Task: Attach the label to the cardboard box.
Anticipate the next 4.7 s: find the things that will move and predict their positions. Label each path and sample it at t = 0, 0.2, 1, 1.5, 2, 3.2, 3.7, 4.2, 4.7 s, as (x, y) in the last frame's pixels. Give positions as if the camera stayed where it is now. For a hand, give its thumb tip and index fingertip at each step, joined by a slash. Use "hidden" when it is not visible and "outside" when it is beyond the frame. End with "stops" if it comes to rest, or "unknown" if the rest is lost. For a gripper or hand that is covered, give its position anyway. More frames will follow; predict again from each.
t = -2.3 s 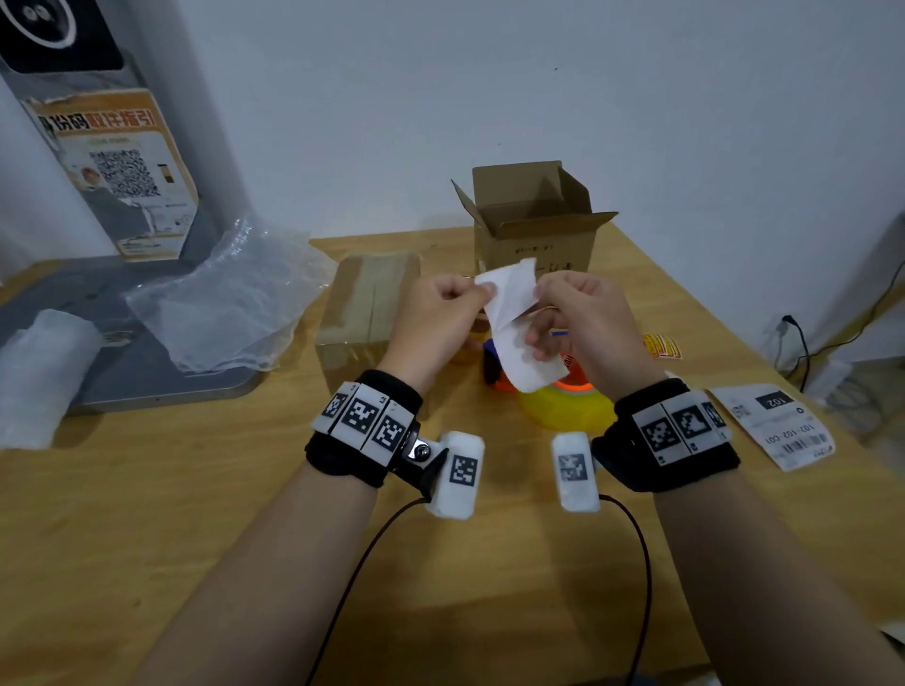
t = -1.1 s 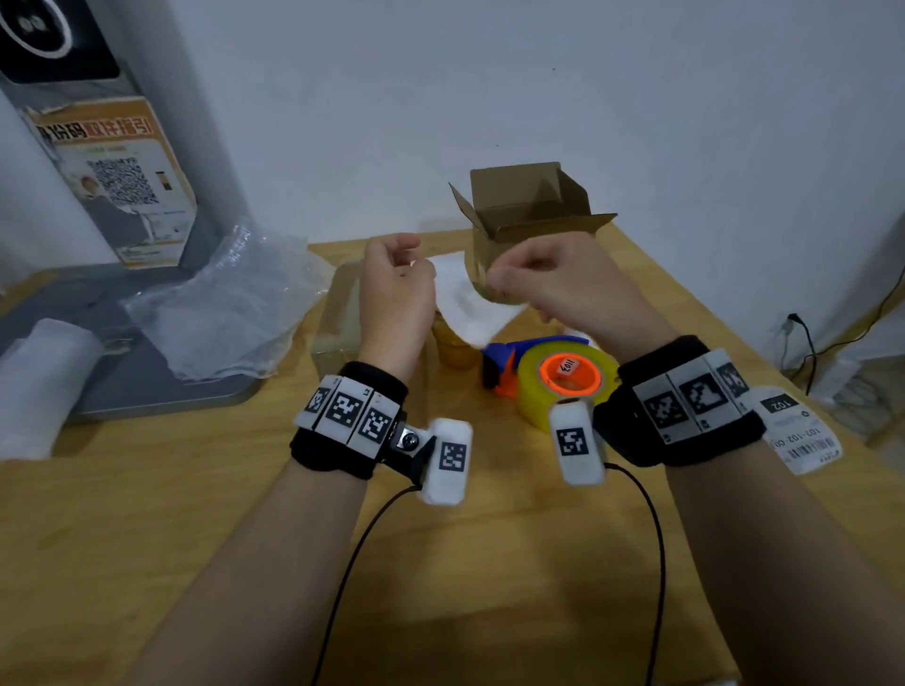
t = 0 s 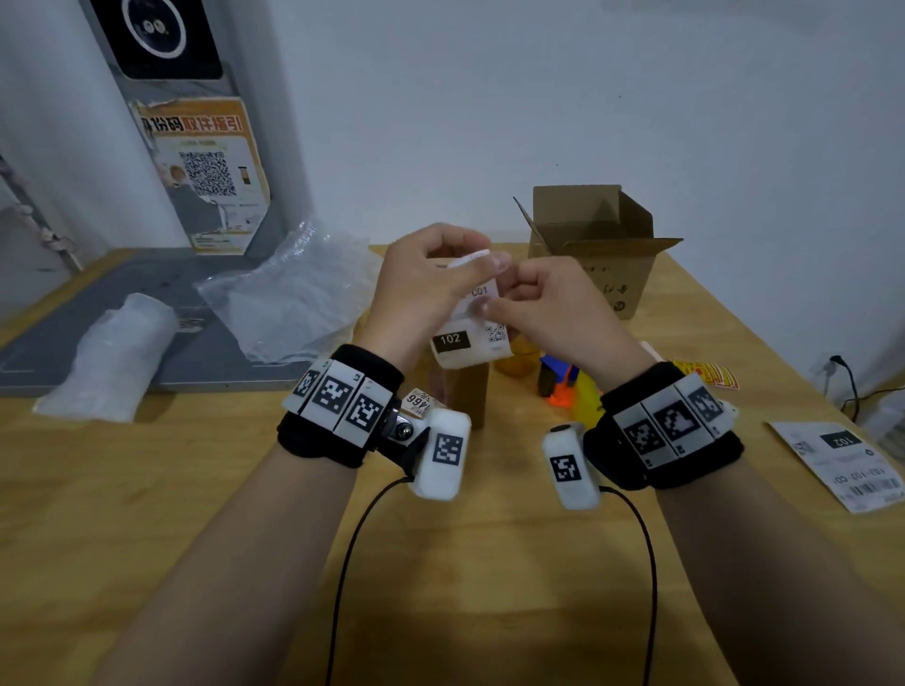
white shipping label: (470, 314) (467, 278) (445, 276) (442, 299) stops
sealed cardboard box: (455, 379) (455, 379) (455, 379) (455, 379) (455, 379) (455, 379) (455, 379) (455, 379) (439, 329)
left hand: (500, 254)/(483, 245) (454, 228)/(452, 221) (435, 233)/(431, 224) (435, 270)/(435, 265) (438, 280)/(437, 273) (439, 292)/(439, 274) (437, 321)/(441, 298) (443, 317)/(433, 275) (436, 317)/(421, 275)
right hand: (474, 306)/(482, 306) (485, 273)/(488, 273) (466, 292)/(501, 245) (458, 304)/(484, 270) (454, 309)/(474, 270) (456, 313)/(465, 287) (449, 317)/(440, 298) (438, 301)/(440, 277) (451, 323)/(460, 290)

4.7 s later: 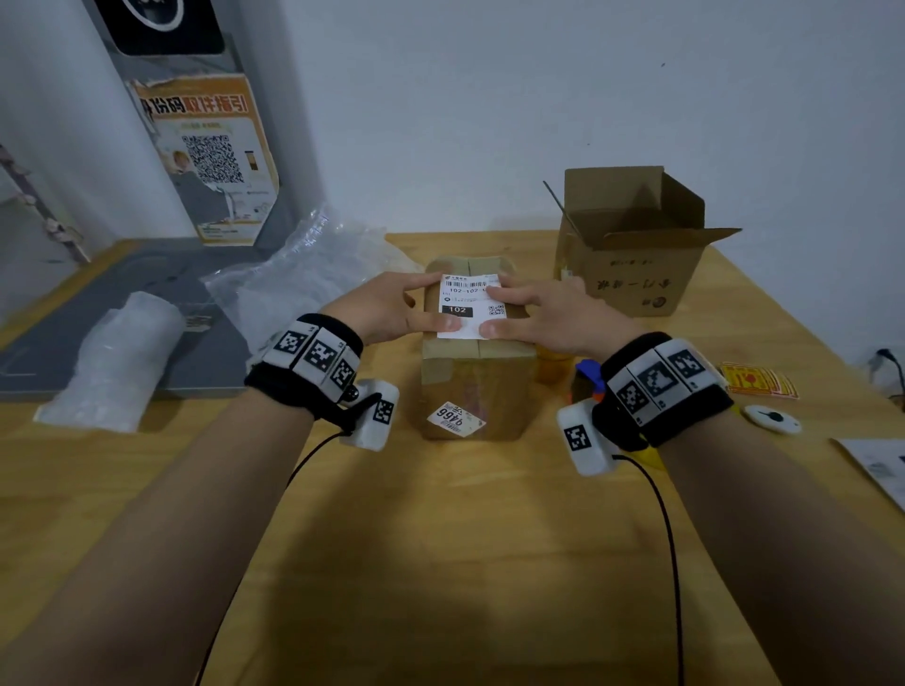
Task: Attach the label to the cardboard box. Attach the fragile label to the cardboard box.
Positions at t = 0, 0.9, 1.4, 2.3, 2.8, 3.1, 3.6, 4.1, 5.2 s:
white shipping label: (471, 306) (426, 284) (390, 286) stops
sealed cardboard box: (478, 354) (430, 319) (380, 328) stops
left hand: (462, 320)/(444, 271) (448, 336)/(489, 328) (506, 305)/(528, 297) (671, 341)/(703, 346) (671, 341)/(705, 348) (671, 340)/(703, 347) (668, 342)/(699, 349) (665, 342)/(698, 349) (558, 298)/(558, 302)
right hand: (479, 329)/(487, 288) (633, 341)/(633, 353) (696, 344)/(692, 357) (747, 407)/(752, 399) (744, 390)/(759, 391) (722, 411)/(747, 401) (720, 409)/(753, 398) (723, 404)/(735, 384) (571, 311)/(585, 315)

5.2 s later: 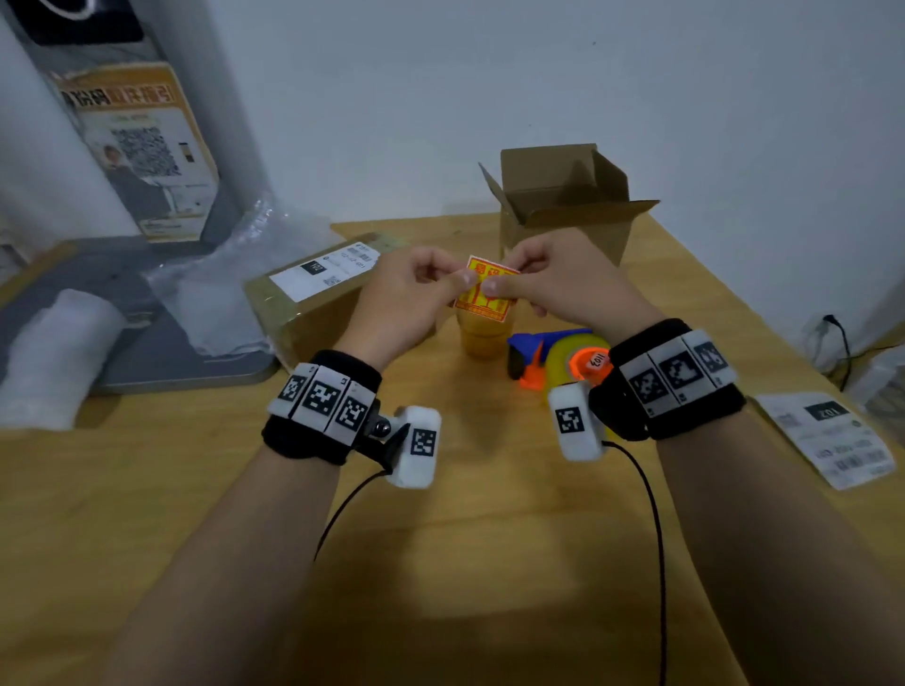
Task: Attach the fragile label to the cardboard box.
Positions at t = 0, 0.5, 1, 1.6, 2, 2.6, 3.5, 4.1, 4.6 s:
yellow and red fragile sticker: (486, 289) (428, 281) (433, 276) (431, 276) (432, 276) (433, 276) (439, 287) (480, 254) (602, 240)
small white backing paper: hidden hidden hidden hidden hidden hidden (439, 294) (444, 276) (624, 350)
left hand: (470, 272)/(469, 276) (411, 266)/(421, 274) (414, 268)/(426, 277) (411, 266)/(424, 272) (413, 267)/(425, 272) (414, 267)/(426, 271) (417, 273)/(432, 282) (416, 284)/(418, 302) (609, 326)/(616, 346)
right hand: (482, 285)/(497, 288) (430, 271)/(430, 270) (437, 276)/(432, 272) (434, 272)/(429, 267) (434, 273)/(428, 268) (435, 272)/(431, 268) (440, 260)/(440, 276) (504, 236)/(493, 249) (641, 231)/(624, 243)

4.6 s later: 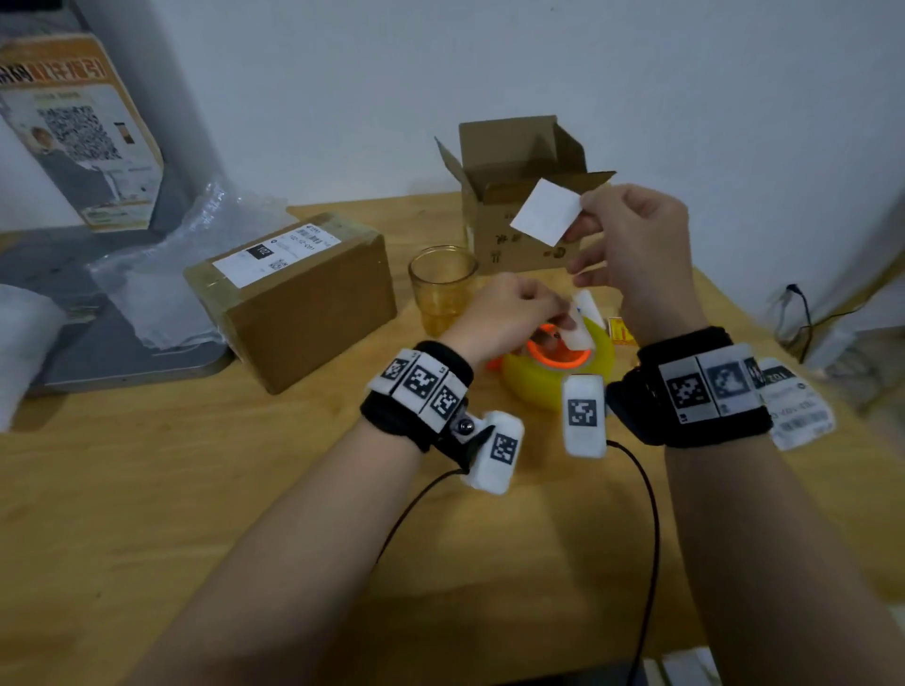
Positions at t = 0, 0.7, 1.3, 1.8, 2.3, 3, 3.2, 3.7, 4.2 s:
yellow and red fragile sticker: (546, 212) (450, 233) (320, 279) (312, 228) (324, 256) (307, 305) stops
small white backing paper: (578, 324) (604, 364) (627, 400) stops
left hand: (558, 299)/(566, 320) (442, 234)/(444, 225) (294, 271)/(298, 260) (249, 298)/(217, 264) (227, 288)/(246, 259) (274, 288)/(262, 262) stops
right hand: (583, 201)/(567, 215) (465, 225)/(457, 247) (337, 276)/(339, 279) (326, 231)/(324, 246) (343, 255)/(343, 268) (322, 297)/(324, 299) (322, 297)/(325, 298) (320, 294)/(322, 298) (324, 290)/(334, 302)

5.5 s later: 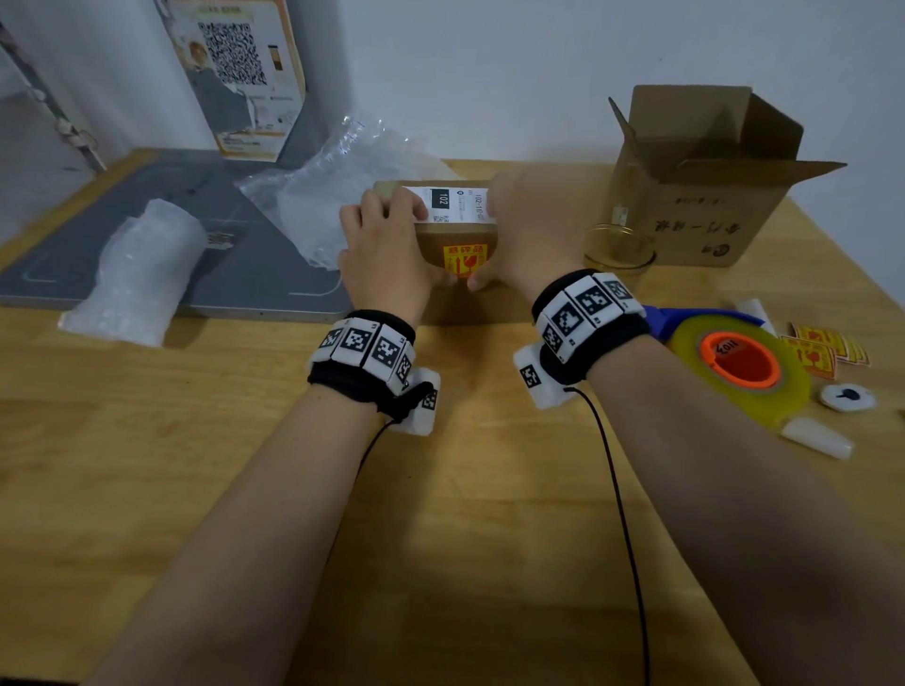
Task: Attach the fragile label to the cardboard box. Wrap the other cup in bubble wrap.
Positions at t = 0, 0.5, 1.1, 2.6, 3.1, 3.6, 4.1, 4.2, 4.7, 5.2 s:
white shipping label: (452, 204) (454, 201) (475, 188) (514, 123) stops
sealed cardboard box: (464, 248) (466, 253) (505, 240) (638, 141) stops
yellow and red fragile sticker: (465, 260) (467, 260) (485, 245) hidden hidden hidden (534, 165) (534, 165) hidden hidden
open cardboard box: (703, 177) (703, 177) (703, 177) (746, 140) (578, 42) (429, 231) (450, 248) (451, 245) (503, 231) (596, 196)
amber glass cup: (618, 259) (618, 259) (618, 259) (618, 259) (618, 259) (618, 259) (618, 259) (601, 282) (686, 133) (493, 91)
left hand: (460, 274)/(419, 221) (443, 227)/(425, 214) (469, 234)/(459, 201) (651, 84)/(624, 106) outside/(495, 35) (295, 216)/(321, 227) (349, 242)/(359, 243) (356, 245)/(363, 249) (423, 223)/(424, 227) (462, 222)/(469, 214)
right hand: (462, 281)/(496, 208) (492, 233)/(493, 220) (576, 183)/(558, 186) (739, 146)/(759, 82) (623, 110)/(587, 30) (525, 160)/(511, 194) (611, 244)/(596, 231) (617, 283)/(597, 256) (678, 157)/(672, 154) (526, 126)/(534, 116)

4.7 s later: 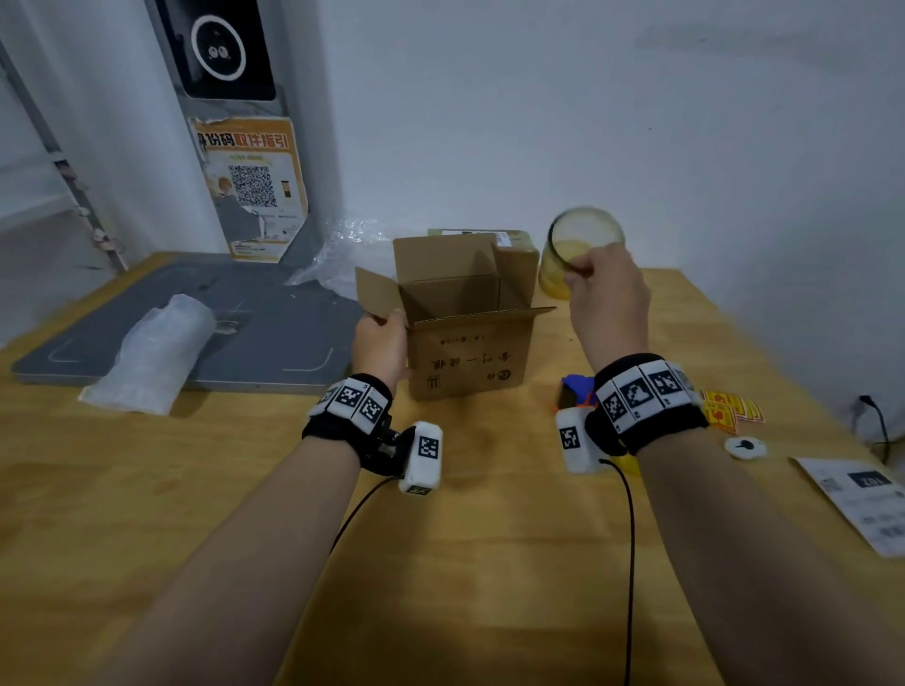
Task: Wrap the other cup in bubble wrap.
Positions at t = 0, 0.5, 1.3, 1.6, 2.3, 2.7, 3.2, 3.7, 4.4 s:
open cardboard box: (461, 318) (533, 292) stops
amber glass cup: (578, 252) (446, 230) (411, 275) (417, 276) (414, 262) (434, 287) (462, 328) (480, 400) (453, 427)
clear bubble wrap sheet: (344, 257) (344, 257) (344, 257) (346, 255) (337, 313) (345, 353) (388, 413) (368, 415) (368, 415)
left hand: (396, 312)/(398, 315) (428, 311)/(433, 305) (350, 282)/(348, 281) (359, 273)/(361, 285) (310, 318)/(309, 322) (338, 379)/(343, 382) (385, 458)/(400, 472) (455, 408)/(435, 391) (461, 480)/(450, 411)
right hand: (575, 267)/(572, 265) (466, 248)/(469, 243) (406, 271)/(409, 266) (412, 271)/(414, 266) (418, 257)/(419, 251) (445, 282)/(444, 277) (486, 312)/(481, 314) (496, 374)/(486, 375) (497, 418)/(490, 422)

